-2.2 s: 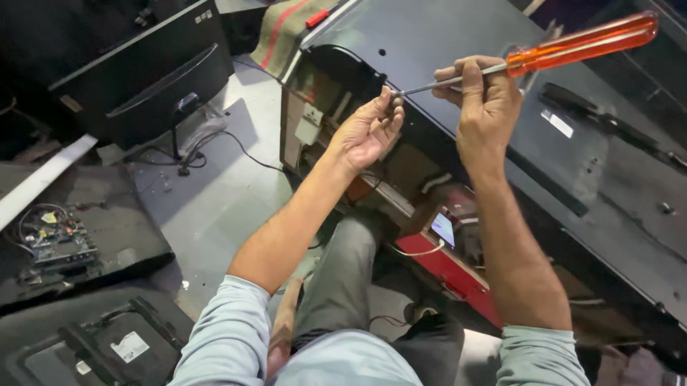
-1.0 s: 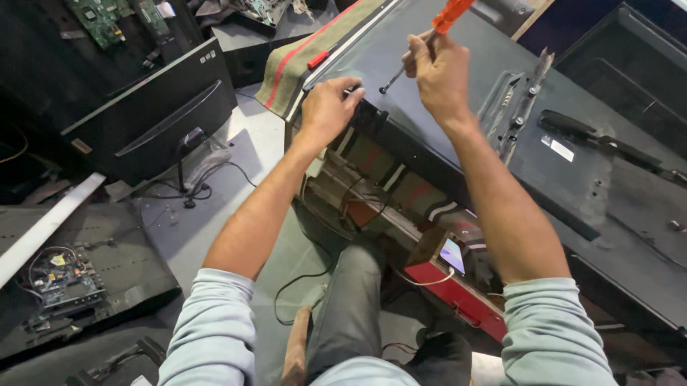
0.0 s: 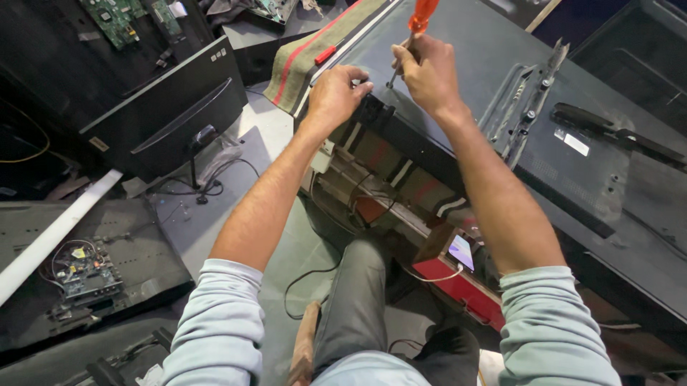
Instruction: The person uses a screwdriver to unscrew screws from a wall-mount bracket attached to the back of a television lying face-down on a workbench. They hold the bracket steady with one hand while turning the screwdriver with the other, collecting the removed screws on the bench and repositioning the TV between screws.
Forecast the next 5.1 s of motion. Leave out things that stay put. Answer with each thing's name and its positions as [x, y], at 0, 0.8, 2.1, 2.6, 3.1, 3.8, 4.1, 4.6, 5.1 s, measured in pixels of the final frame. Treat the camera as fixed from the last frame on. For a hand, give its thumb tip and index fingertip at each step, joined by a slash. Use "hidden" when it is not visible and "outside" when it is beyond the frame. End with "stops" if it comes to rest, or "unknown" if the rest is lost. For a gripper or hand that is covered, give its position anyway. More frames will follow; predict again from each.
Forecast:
orange-handled screwdriver: [414, 32] [423, 36] [417, 35] [419, 40] [431, 18] [388, 29] [372, 26] [330, 23] [322, 20]
left hand: [371, 87]/[364, 75] [372, 87]/[365, 76] [291, 74]/[302, 78] [303, 93]/[308, 84] [310, 79]/[322, 81] [316, 73]/[332, 74] [305, 72]/[325, 82] [299, 77]/[302, 67] [299, 75]/[304, 64]
right hand: [396, 47]/[398, 56] [402, 46]/[401, 60] [393, 52]/[392, 60] [392, 57]/[389, 62] [395, 34]/[391, 43] [352, 45]/[346, 53] [341, 48]/[337, 54] [309, 35]/[312, 44] [304, 40]/[309, 48]

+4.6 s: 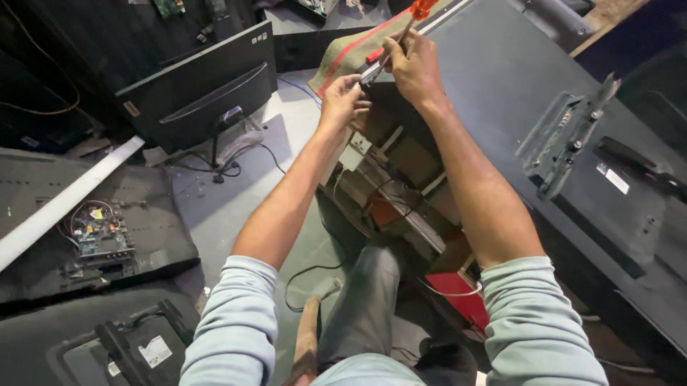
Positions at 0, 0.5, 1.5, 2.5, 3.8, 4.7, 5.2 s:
orange-handled screwdriver: [408, 26] [397, 22] [399, 28] [397, 27] outside outside outside
left hand: [362, 75]/[366, 65] [362, 72]/[368, 62] [382, 83]/[378, 66] [400, 94]/[379, 62] [460, 114]/[464, 107] [551, 156]/[549, 155] [620, 215]/[617, 208]
right hand: [385, 35]/[385, 44] [376, 38]/[378, 47] [377, 36]/[378, 45] [376, 42]/[379, 48] outside outside outside

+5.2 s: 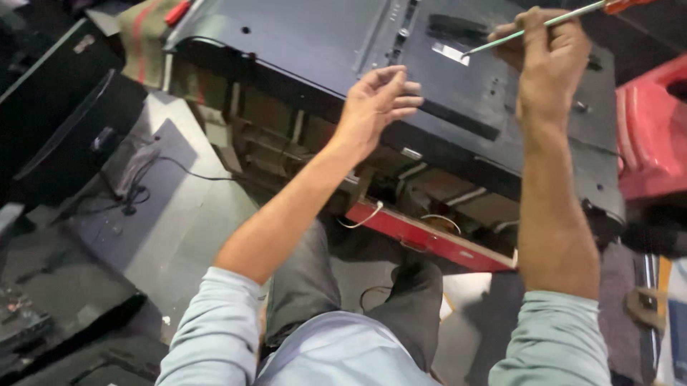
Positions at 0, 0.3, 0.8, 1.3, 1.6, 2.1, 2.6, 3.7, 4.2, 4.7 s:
orange-handled screwdriver: [574, 14] outside outside outside outside [229, 3] [224, 13] [233, 10] [231, 12] [243, 14]
left hand: [397, 74]/[403, 69] [367, 63]/[375, 58] [336, 62]/[343, 55] [306, 68]/[316, 63] [242, 81]/[262, 76] [217, 95]/[229, 94] [232, 87]/[238, 83] [226, 79]/[237, 84] [215, 46]/[244, 67] [219, 44]/[246, 68]
right hand: [534, 15]/[526, 21] [427, 5]/[423, 15] [377, 5]/[375, 14] [326, 12]/[324, 20] [264, 6]/[265, 14] [212, 10]/[219, 17] [209, 25]/[219, 31] [216, 24]/[223, 31] [214, 30]/[221, 34] [226, 31]/[241, 41]

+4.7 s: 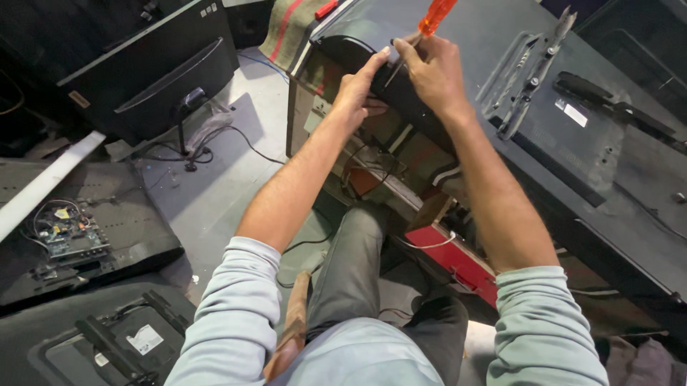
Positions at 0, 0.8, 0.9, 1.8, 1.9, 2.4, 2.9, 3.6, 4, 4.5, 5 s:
orange-handled screwdriver: [422, 34] [422, 36] [420, 38] [419, 33] [423, 37] outside outside outside outside outside outside
left hand: [383, 54]/[387, 79] [385, 54]/[387, 77] [386, 54]/[389, 75] [390, 53]/[391, 74] [392, 56]/[391, 74] [511, 133]/[517, 124] [620, 197]/[634, 178] [630, 195]/[634, 177] [645, 164]/[648, 160] [667, 175]/[674, 179] [654, 174]/[665, 174]
right hand: [400, 45]/[406, 57] [399, 44]/[398, 51] [403, 44]/[407, 50] [408, 44]/[410, 46] [409, 45]/[411, 45] outside/[673, 137] outside outside outside outside outside

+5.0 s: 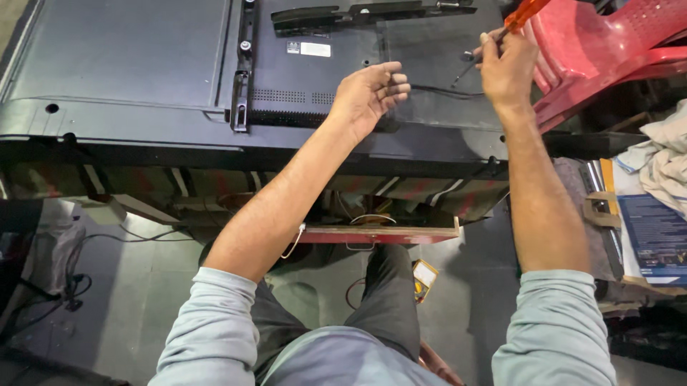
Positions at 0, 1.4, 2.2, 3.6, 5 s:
orange-handled screwdriver: [505, 30] outside outside outside outside
left hand: [385, 73]/[397, 66] [314, 68]/[325, 61] [262, 61]/[276, 61] [199, 106]/[196, 117] [175, 47]/[192, 45]
right hand: [483, 32]/[482, 41] outside outside outside outside

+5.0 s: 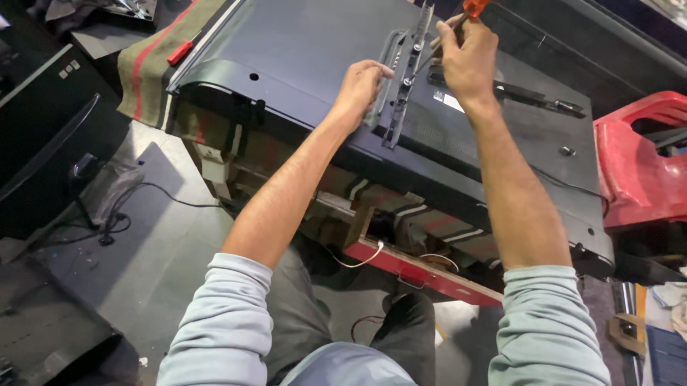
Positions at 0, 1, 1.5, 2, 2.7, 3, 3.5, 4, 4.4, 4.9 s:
orange-handled screwdriver: [462, 19] hidden hidden hidden [457, 17] [450, 18] [449, 19] [448, 23] [443, 27] [427, 24]
left hand: [378, 71]/[391, 75] [429, 62]/[425, 61] [436, 57]/[428, 60] [438, 53]/[423, 58] [432, 58]/[423, 56] [431, 55]/[426, 55] [433, 55]/[425, 57] [436, 53]/[429, 53] [434, 53]/[428, 54] [428, 48]/[422, 52]

